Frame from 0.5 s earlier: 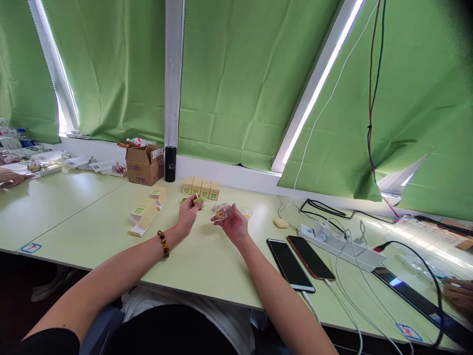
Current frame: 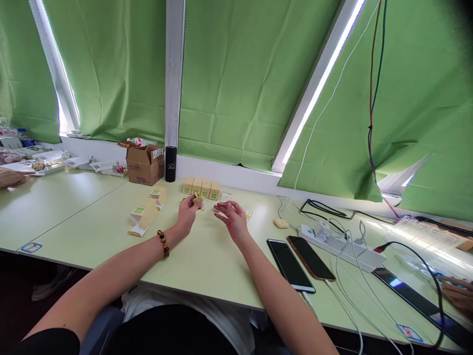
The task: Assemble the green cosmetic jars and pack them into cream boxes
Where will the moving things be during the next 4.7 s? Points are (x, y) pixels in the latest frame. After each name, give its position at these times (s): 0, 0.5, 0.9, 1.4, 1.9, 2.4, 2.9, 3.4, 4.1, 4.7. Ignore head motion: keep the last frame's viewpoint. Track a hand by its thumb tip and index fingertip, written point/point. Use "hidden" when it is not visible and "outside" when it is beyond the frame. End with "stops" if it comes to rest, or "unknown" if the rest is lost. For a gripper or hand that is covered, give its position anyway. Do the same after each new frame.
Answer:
green jar lid: (197, 201) (198, 200) (202, 199) (209, 201) (210, 202) (210, 203) (212, 205) (216, 204) stops
left hand: (203, 199)/(200, 196) (201, 198)/(201, 197) (203, 199)/(203, 196) (207, 202)/(209, 197) (208, 203)/(210, 197) (209, 204)/(210, 197) (208, 205)/(209, 195) (215, 216)/(211, 201) (214, 212)/(213, 199) (214, 211)/(213, 198)
right hand: (227, 202)/(227, 204) (223, 205)/(230, 198) (211, 213)/(220, 200) (207, 214)/(219, 201) (208, 213)/(219, 201) (209, 213)/(219, 201) (210, 211)/(221, 201) (213, 210)/(224, 199) (222, 207)/(221, 198) (217, 210)/(221, 198)

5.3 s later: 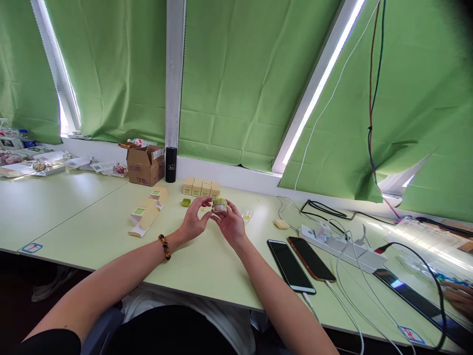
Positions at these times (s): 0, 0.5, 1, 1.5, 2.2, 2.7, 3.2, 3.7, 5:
green jar lid: (220, 203) (218, 205) (212, 214) (210, 218) stops
clear jar base with yellow center: (220, 209) (218, 210) (212, 219) (210, 223) (210, 227) stops
cream box with green label: (145, 221) (145, 221) (145, 221) (151, 219) (205, 200) (208, 199) (217, 201) (214, 207) (209, 201)
left hand: (212, 212)/(214, 199) (201, 204)/(204, 197) (169, 199)/(164, 188) (158, 212)/(156, 201) (199, 194)/(195, 192) (206, 208)/(204, 197) (209, 213)/(206, 196) (206, 214)/(209, 198) (208, 213)/(199, 194)
right hand: (226, 206)/(225, 201) (220, 208)/(223, 203) (211, 222)/(214, 213) (207, 225)/(214, 214) (222, 211)/(220, 205) (211, 213)/(219, 199) (221, 208)/(223, 200) (217, 214)/(221, 201) (214, 216)/(224, 199)

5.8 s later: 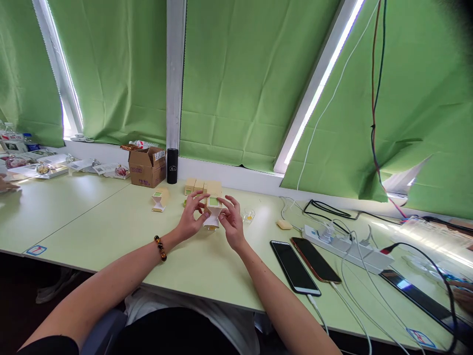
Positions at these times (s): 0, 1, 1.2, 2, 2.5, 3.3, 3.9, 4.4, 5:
green jar lid: (212, 222) (212, 222) (212, 222) (212, 222) (212, 222) (212, 222) (211, 220) (213, 219) (227, 203)
clear jar base with yellow center: (211, 230) (211, 230) (211, 230) (211, 230) (211, 230) (211, 230) (211, 226) (213, 225) (226, 208)
cream box with green label: (213, 204) (215, 206) (215, 206) (211, 200) (212, 199) (214, 192) (200, 195) (199, 203) (211, 220)
left hand: (209, 212)/(209, 196) (211, 216)/(212, 195) (216, 225)/(212, 195) (208, 209)/(206, 196) (210, 212)/(208, 197) (209, 210)/(208, 194) (202, 203)/(195, 194) (199, 211)/(195, 200) (207, 226)/(206, 211)

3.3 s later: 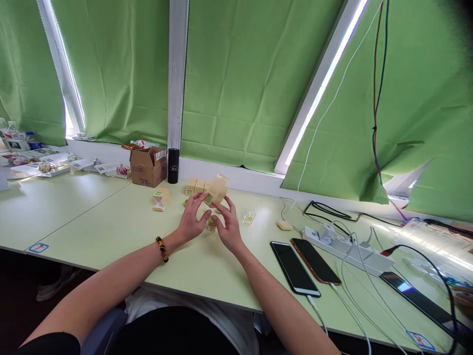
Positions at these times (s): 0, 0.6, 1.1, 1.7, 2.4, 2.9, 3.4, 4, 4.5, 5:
green jar lid: (211, 222) (211, 220) (213, 220) (228, 203) (224, 204) (222, 207) (214, 213) (211, 219) stops
clear jar base with yellow center: (211, 228) (211, 226) (213, 225) (227, 208) (224, 209) (221, 212) (213, 218) hidden hidden hidden
cream box with green label: (215, 192) (201, 195) (200, 203) (211, 220) (212, 222) (211, 225) stops
left hand: (210, 210)/(209, 194) (203, 203)/(196, 194) (200, 211)/(196, 200) (207, 226)/(207, 211) (212, 214)/(215, 211) (208, 214)/(213, 207) (203, 217)/(212, 206) stops

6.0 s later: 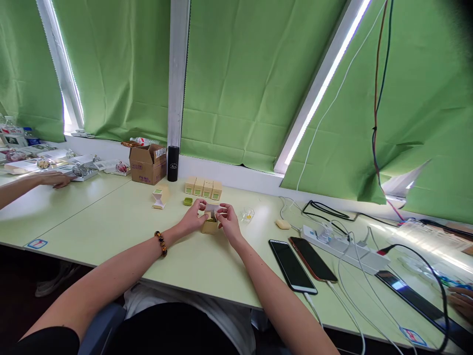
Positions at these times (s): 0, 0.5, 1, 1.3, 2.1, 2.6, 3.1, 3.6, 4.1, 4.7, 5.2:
left hand: (208, 215)/(207, 205) (208, 216)/(209, 207) (209, 215)/(210, 213) (206, 213)/(209, 210) (204, 217)/(207, 217) (203, 218)/(205, 219) (203, 220)/(205, 222) (198, 214)/(204, 212) (197, 215)/(202, 215) (198, 217)/(200, 220) (197, 217)/(198, 219)
right hand: (216, 213)/(220, 206) (214, 215)/(218, 207) (220, 216)/(217, 209) (219, 214)/(217, 212) (217, 220)/(216, 218) (218, 221)/(216, 221) (217, 222)/(216, 225) (219, 227)/(219, 219) (222, 227)/(224, 224) (221, 228)/(222, 227) (217, 230)/(217, 210)

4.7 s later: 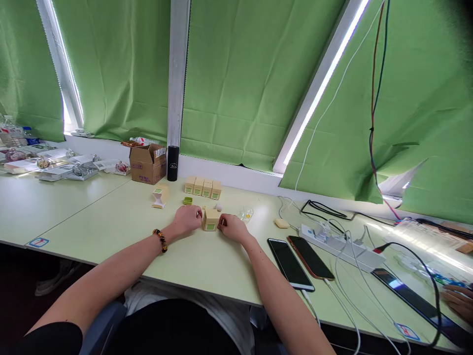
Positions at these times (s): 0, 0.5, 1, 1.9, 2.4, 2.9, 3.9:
cream box with green label: (211, 220) (212, 219) (211, 216) (225, 194) (226, 192) stops
right hand: (221, 227)/(221, 226) (217, 229)/(217, 210) (216, 221)/(213, 208) (229, 204)/(227, 197) (226, 204)/(225, 197) (226, 201)/(225, 193) (208, 225)/(206, 222)

